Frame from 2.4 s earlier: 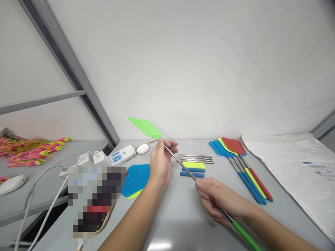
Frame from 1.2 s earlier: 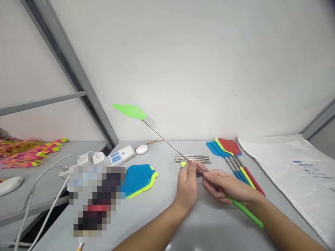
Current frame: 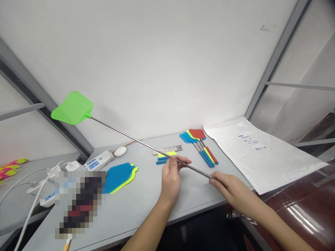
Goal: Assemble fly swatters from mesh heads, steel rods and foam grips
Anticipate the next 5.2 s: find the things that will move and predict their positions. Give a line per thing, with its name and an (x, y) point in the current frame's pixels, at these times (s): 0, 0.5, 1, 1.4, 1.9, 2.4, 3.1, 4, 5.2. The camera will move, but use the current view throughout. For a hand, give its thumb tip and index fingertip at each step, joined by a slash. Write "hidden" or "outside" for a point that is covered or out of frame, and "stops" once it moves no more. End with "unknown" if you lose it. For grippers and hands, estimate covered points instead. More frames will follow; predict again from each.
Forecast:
green telescopic fly swatter: (152, 149) (139, 138) (149, 144) (135, 143) (133, 153) (134, 156) (122, 156) (125, 145) (133, 149)
left hand: (174, 156)/(185, 160) (146, 141)/(157, 146) (178, 156)/(187, 161) (179, 155)/(186, 164) (178, 161)/(183, 172) (183, 163)/(183, 172) (178, 161)/(178, 174) (179, 159)/(180, 172) (176, 159)/(180, 173)
right hand: (211, 180)/(214, 187) (222, 186)/(227, 192) (213, 188)/(218, 195) (203, 175)/(210, 180) (203, 179)/(208, 184) (203, 179)/(208, 184) (197, 179)/(202, 185) (190, 175)/(195, 182) (191, 176)/(195, 183)

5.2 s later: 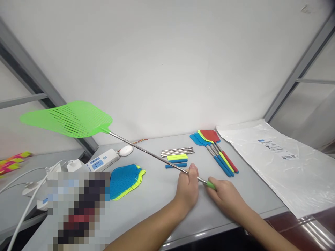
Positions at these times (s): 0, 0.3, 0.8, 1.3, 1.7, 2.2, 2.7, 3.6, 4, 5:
green telescopic fly swatter: (141, 149) (149, 153) (149, 158) (190, 166) (195, 164) (223, 138) (210, 142) (193, 140) stops
left hand: (192, 165)/(197, 182) (167, 154)/(176, 170) (107, 139)/(123, 144) (185, 160)/(198, 167) (198, 167)/(211, 170) (198, 168)/(201, 176) (195, 168)/(197, 177) (169, 157)/(168, 159) (174, 165)/(169, 150) (183, 170)/(178, 152)
right hand: (207, 185)/(213, 194) (208, 185)/(215, 194) (208, 186)/(216, 194) (209, 182)/(217, 192) (208, 182)/(213, 188) (230, 152)/(231, 155) (219, 152)/(220, 154) (179, 165)/(180, 164) (190, 153)/(192, 145) (202, 151)/(202, 144)

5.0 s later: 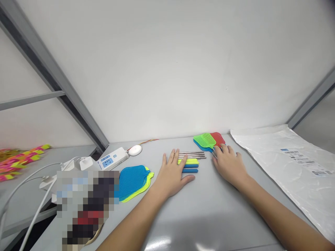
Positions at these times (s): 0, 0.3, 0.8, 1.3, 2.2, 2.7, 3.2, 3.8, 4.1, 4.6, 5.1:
blue mesh swatter head: (132, 181) (132, 181) (129, 181) (150, 162) (150, 160) (172, 184) (193, 211) (180, 210) (161, 203) stops
stack of blue and yellow mesh heads: (138, 190) (138, 190) (141, 182) (148, 169) (147, 166) (153, 162) stops
telescopic steel rod: hidden hidden (188, 158) (190, 158) (191, 150) (223, 158) (225, 147) (208, 166) (206, 161) (207, 157) (207, 160)
left hand: (194, 177)/(188, 155) (181, 168)/(174, 156) (155, 184)/(152, 170) (169, 162)/(167, 153) (166, 161)/(168, 160) (162, 163)/(166, 162) (204, 186)/(196, 192) (194, 184)/(188, 190) (188, 180)/(184, 180) (183, 176)/(182, 175) (192, 172)/(191, 168)
right hand: (215, 156)/(215, 148) (195, 150)/(195, 152) (184, 155)/(187, 157) (184, 155)/(187, 157) (191, 152)/(192, 153) (211, 155)/(213, 165) (219, 145)/(215, 158) (202, 158)/(213, 163) (201, 155)/(212, 160) (206, 150)/(214, 158) (203, 153)/(212, 160)

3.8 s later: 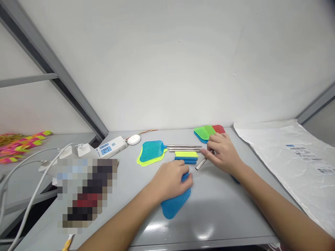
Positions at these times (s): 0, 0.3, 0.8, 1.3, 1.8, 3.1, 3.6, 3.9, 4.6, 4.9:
blue mesh swatter head: (175, 199) (157, 191) stops
telescopic steel rod: (206, 158) (205, 153) (207, 149) (206, 152) (215, 154) (190, 142) (189, 146) (196, 149) (198, 159) (197, 160)
blue foam grip: (189, 162) (188, 162) (187, 165) (188, 163) (189, 176) (181, 171) (185, 169) (195, 169) hidden hidden
left hand: (190, 175)/(184, 180) (185, 171)/(181, 170) (181, 166)/(180, 166) (189, 163)/(189, 159) (204, 176)/(196, 173) (187, 166)/(186, 171) (191, 164)/(192, 172) (205, 163)/(207, 165) (204, 171)/(212, 170) (204, 171)/(214, 170)
right hand: (201, 150)/(212, 155) (201, 146)/(211, 153) (205, 142)/(214, 150) (202, 144)/(212, 153) (211, 146)/(217, 156) (176, 152)/(185, 157) (194, 144)/(204, 124) (198, 129)/(201, 146) (189, 148)/(202, 168) (189, 151)/(201, 169)

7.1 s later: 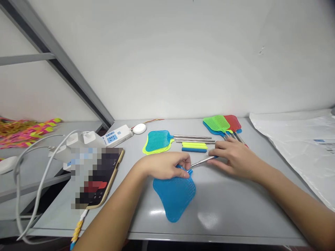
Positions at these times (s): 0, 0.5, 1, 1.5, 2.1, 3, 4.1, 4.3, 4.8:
blue mesh swatter head: (174, 193) (173, 188) (171, 188) (171, 188) (172, 184) (182, 138) (164, 123) (173, 119) (193, 127)
telescopic steel rod: (204, 161) (206, 164) (205, 166) (204, 167) (204, 164) (213, 144) (197, 143) (196, 147) (207, 167)
blue foam grip: (219, 157) (222, 160) (222, 161) hidden hidden hidden (216, 156) (206, 160) (218, 198)
left hand: (189, 176)/(190, 171) (192, 175)/(194, 176) (190, 176)/(189, 177) (189, 176)/(188, 177) (190, 173)/(191, 171) (190, 138)/(189, 135) (178, 126)/(186, 128) (188, 132)/(202, 139) (200, 139)/(209, 154)
right hand: (210, 162)/(209, 158) (210, 166)/(214, 162) (209, 167)/(218, 165) (208, 168)/(214, 164) (207, 168)/(215, 164) (218, 147)/(225, 149) (209, 155)/(206, 156) (203, 161)/(201, 167) (200, 155)/(200, 171)

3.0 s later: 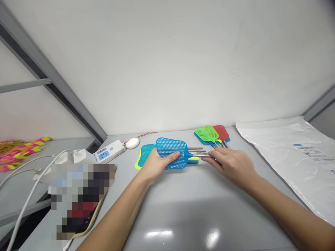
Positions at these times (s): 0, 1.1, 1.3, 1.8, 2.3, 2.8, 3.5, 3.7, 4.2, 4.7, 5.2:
blue mesh swatter head: (172, 153) (155, 139) (163, 135) (182, 142) (151, 130) (151, 128) (149, 117) (140, 115) (98, 112) (107, 103) (66, 98)
telescopic steel rod: (202, 156) (187, 156) (186, 161) (196, 180) (181, 168) (183, 165) (184, 161) (181, 161) (167, 164) (171, 157) (158, 159)
blue foam grip: hidden (205, 168) (196, 173) (208, 212) (215, 212) (220, 211) (221, 213) (220, 213) (226, 217) (225, 211) (227, 217)
left hand: (180, 152)/(180, 149) (167, 141)/(176, 142) (177, 146)/(191, 152) (189, 153)/(198, 167) (164, 139)/(172, 147) (177, 149)/(186, 164) (192, 158)/(207, 172) (182, 153)/(195, 169) (146, 140)/(158, 151) (178, 153)/(189, 170) (146, 141)/(158, 155)
right hand: (207, 159)/(214, 160) (199, 167)/(197, 168) (192, 175)/(192, 180) (190, 168)/(191, 184) (187, 175)/(195, 193) (189, 171)/(197, 187) (192, 170)/(200, 188) (190, 172)/(199, 188) (188, 182)/(201, 195) (190, 173)/(204, 189) (190, 181)/(204, 194)

